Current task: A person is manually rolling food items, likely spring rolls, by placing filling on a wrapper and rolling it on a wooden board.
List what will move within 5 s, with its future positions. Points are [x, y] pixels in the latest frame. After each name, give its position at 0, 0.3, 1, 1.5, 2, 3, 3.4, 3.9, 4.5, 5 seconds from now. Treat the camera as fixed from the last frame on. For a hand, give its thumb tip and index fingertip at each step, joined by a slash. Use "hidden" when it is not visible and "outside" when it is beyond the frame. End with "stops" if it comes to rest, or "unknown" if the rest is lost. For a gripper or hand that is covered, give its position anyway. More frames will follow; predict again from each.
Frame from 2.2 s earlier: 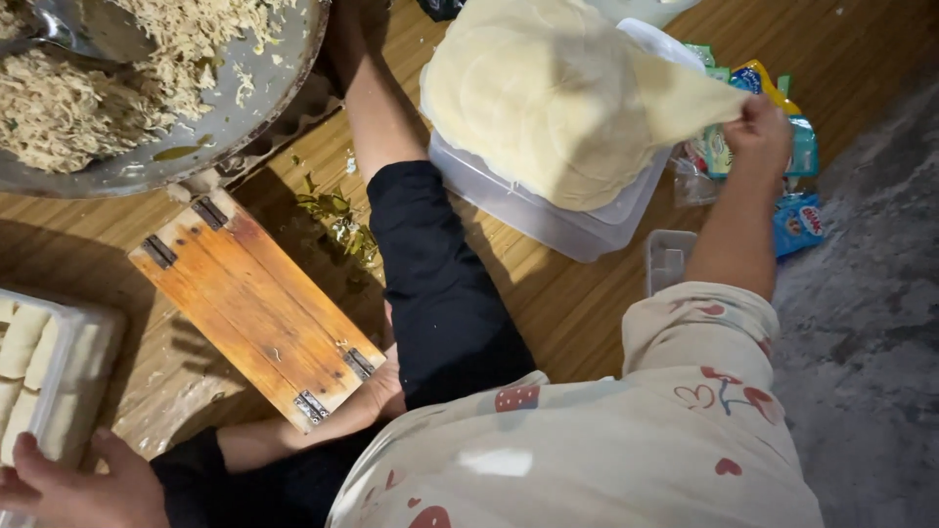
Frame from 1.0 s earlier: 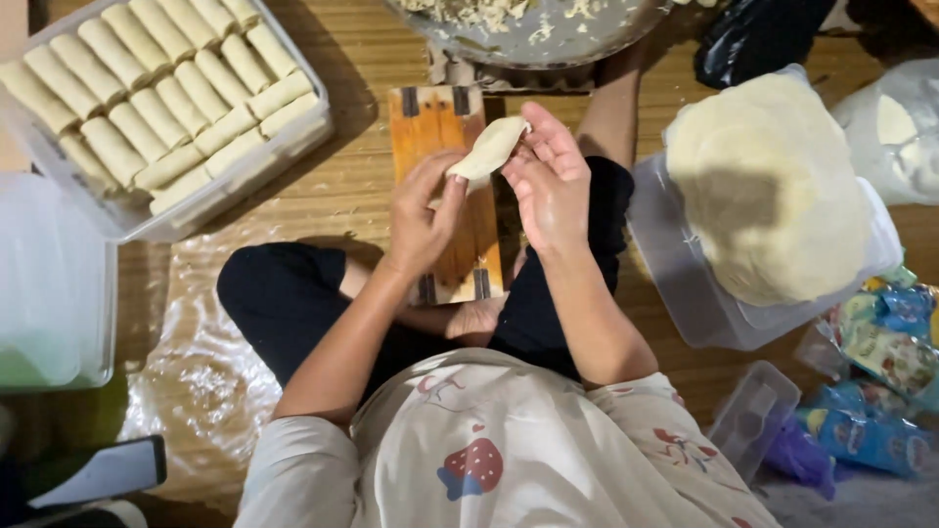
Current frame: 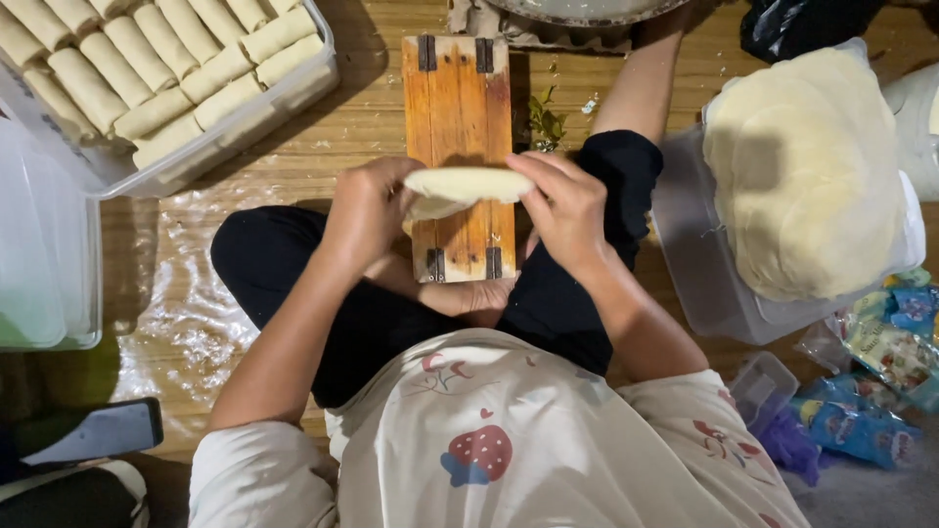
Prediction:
pale spring roll wrapper: [467, 188] [464, 96] [454, 146] stops
pinch of shredded filling: hidden hidden hidden hidden outside [444, 178] [442, 183] [447, 176] [460, 169] [453, 175]
left hand: [417, 187]/[428, 172] [413, 90]/[416, 66] [426, 189]/[425, 164] [441, 188]/[417, 137] [435, 174]/[414, 143] [404, 183]/[392, 161] [442, 203]/[438, 187] [451, 197]/[448, 188] [464, 193]/[461, 180] [433, 184]/[441, 168]
right hand: [520, 179]/[504, 158] [515, 95]/[505, 72] [496, 193]/[486, 177] outside outside [463, 177]/[448, 167] [452, 197]/[446, 172] [461, 196]/[466, 187] [479, 190]/[472, 181] [481, 187]/[470, 172]

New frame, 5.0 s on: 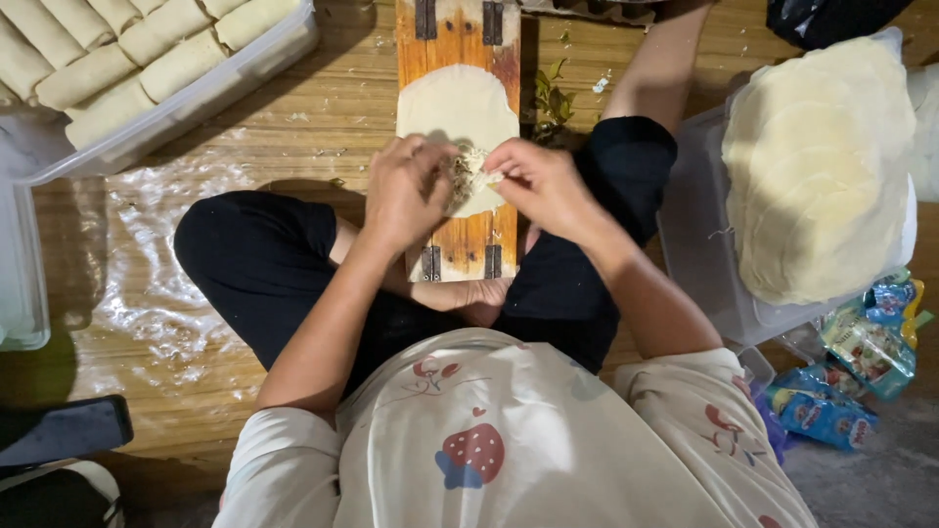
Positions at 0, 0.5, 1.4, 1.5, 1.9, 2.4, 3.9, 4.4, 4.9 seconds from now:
left hand: [444, 177]/[453, 160] [465, 194]/[474, 156] [467, 195]/[473, 147] [442, 187]/[442, 160] [446, 200]/[438, 167] [432, 191]/[422, 170] [441, 151]/[431, 149] [488, 214]/[479, 159] [491, 204]/[491, 163]
right hand: [498, 186]/[488, 169] [494, 189]/[479, 179] [627, 63]/[636, 67] [656, 24]/[661, 10] [455, 215]/[457, 155] [478, 189]/[480, 155] [483, 159]/[490, 139] [486, 161]/[487, 144] [498, 205]/[509, 181]

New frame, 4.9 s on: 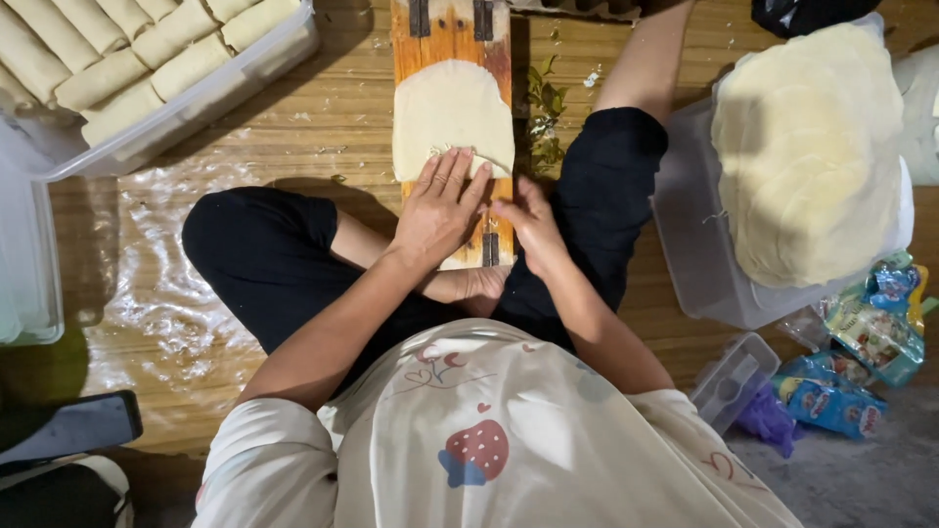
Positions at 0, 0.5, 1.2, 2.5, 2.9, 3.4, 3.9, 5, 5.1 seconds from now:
pale spring roll wrapper: [453, 122] [434, 120] [435, 123] [440, 121] [434, 116] [438, 120] [453, 128] [460, 125] [463, 124]
left hand: [488, 204]/[488, 163] [458, 193]/[473, 145] [466, 191]/[462, 152] [437, 168]/[431, 152] [442, 168]/[439, 156] [457, 174]/[433, 139] [453, 195]/[446, 166] [449, 160]/[450, 151] [443, 152]/[445, 150]
right hand: [495, 205]/[506, 181] [466, 240]/[494, 202] [498, 234]/[512, 197] [417, 116]/[428, 81] [428, 114]/[432, 84] [437, 113]/[443, 97] [467, 193]/[468, 167] [487, 166]/[484, 156] [490, 154]/[481, 143]

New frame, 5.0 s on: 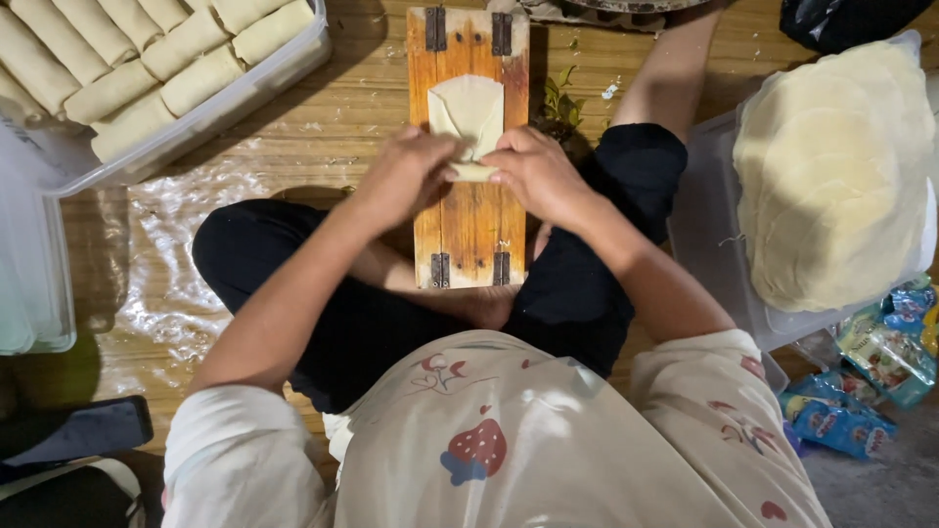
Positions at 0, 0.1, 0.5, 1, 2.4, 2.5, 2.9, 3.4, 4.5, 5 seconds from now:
pale spring roll wrapper: [468, 135] [471, 135] [473, 131] [476, 123] [459, 116] [456, 113] [460, 117] [394, 153] outside hidden
left hand: [456, 170]/[457, 161] [451, 161]/[453, 159] [465, 184]/[462, 156] [460, 135]/[472, 116] [430, 105]/[410, 40] [455, 149]/[442, 73] [446, 120]/[442, 68] [402, 157]/[383, 139] outside outside
right hand: [494, 176]/[491, 166] [498, 164]/[489, 153] [486, 182]/[494, 151] [500, 122]/[497, 122] [464, 137]/[492, 68] [450, 167]/[475, 90] [458, 137]/[461, 98] [403, 166]/[406, 142] [442, 230]/[433, 200] [490, 244]/[481, 226]

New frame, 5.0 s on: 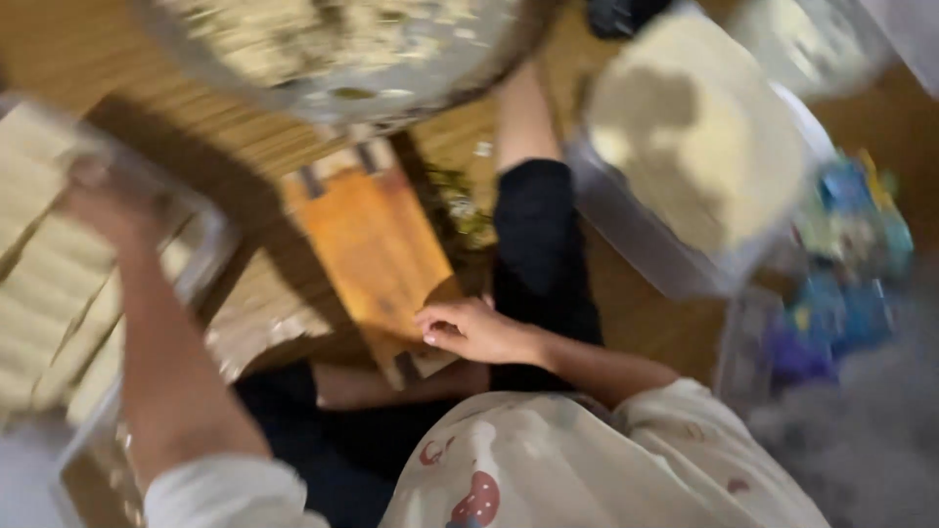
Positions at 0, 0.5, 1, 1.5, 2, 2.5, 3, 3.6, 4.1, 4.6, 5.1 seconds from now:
pale spring roll wrapper: hidden [708, 173] [702, 175] [703, 170] [705, 166] [705, 169] [704, 170] [711, 182] [911, 226] [637, 161] [382, 244]
left hand: [158, 188]/[106, 178] [230, 214]/[197, 185] [328, 294]/[299, 264] [329, 293]/[299, 267] [329, 296]/[303, 270] [321, 301]/[306, 274] [330, 303]/[316, 281] [320, 310]/[309, 288] [398, 281]/[397, 260] [611, 240]/[569, 181] [364, 277]/[356, 258]
right hand: [434, 336]/[422, 323] [719, 193]/[726, 195] [714, 165]/[723, 190] [707, 160]/[711, 180] [737, 185]/[734, 193] [782, 147]/[753, 171] [673, 162]/[696, 180] [778, 186]/[780, 172] outside [722, 176]/[751, 167] [428, 252]/[408, 199]

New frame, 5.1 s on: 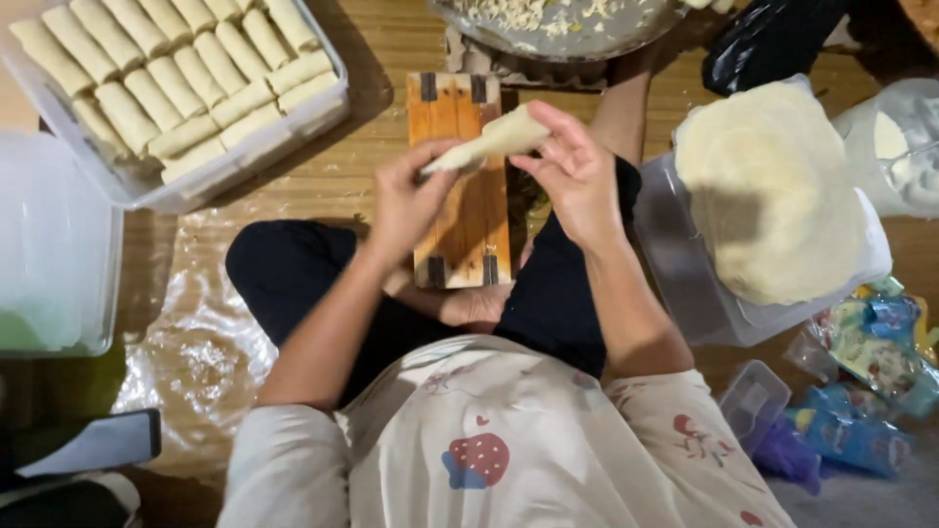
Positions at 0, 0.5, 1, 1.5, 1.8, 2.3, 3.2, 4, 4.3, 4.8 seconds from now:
pale spring roll wrapper: [491, 141] [453, 222] [462, 196] [460, 83] [448, 123] [440, 139] [468, 156] stops
left hand: [459, 170]/[462, 147] [444, 212]/[445, 215] [418, 205]/[426, 187] [411, 99]/[426, 73] [425, 165]/[434, 145] [417, 179]/[425, 157] [440, 203]/[419, 170] [436, 195]/[420, 165] [434, 193]/[418, 167] [431, 195]/[415, 171]
right hand: [529, 165]/[535, 104] [498, 220]/[499, 215] [509, 201]/[506, 189] [503, 98]/[495, 84] [493, 167]/[489, 129] [479, 173]/[472, 168] outside outside/[558, 1] outside outside

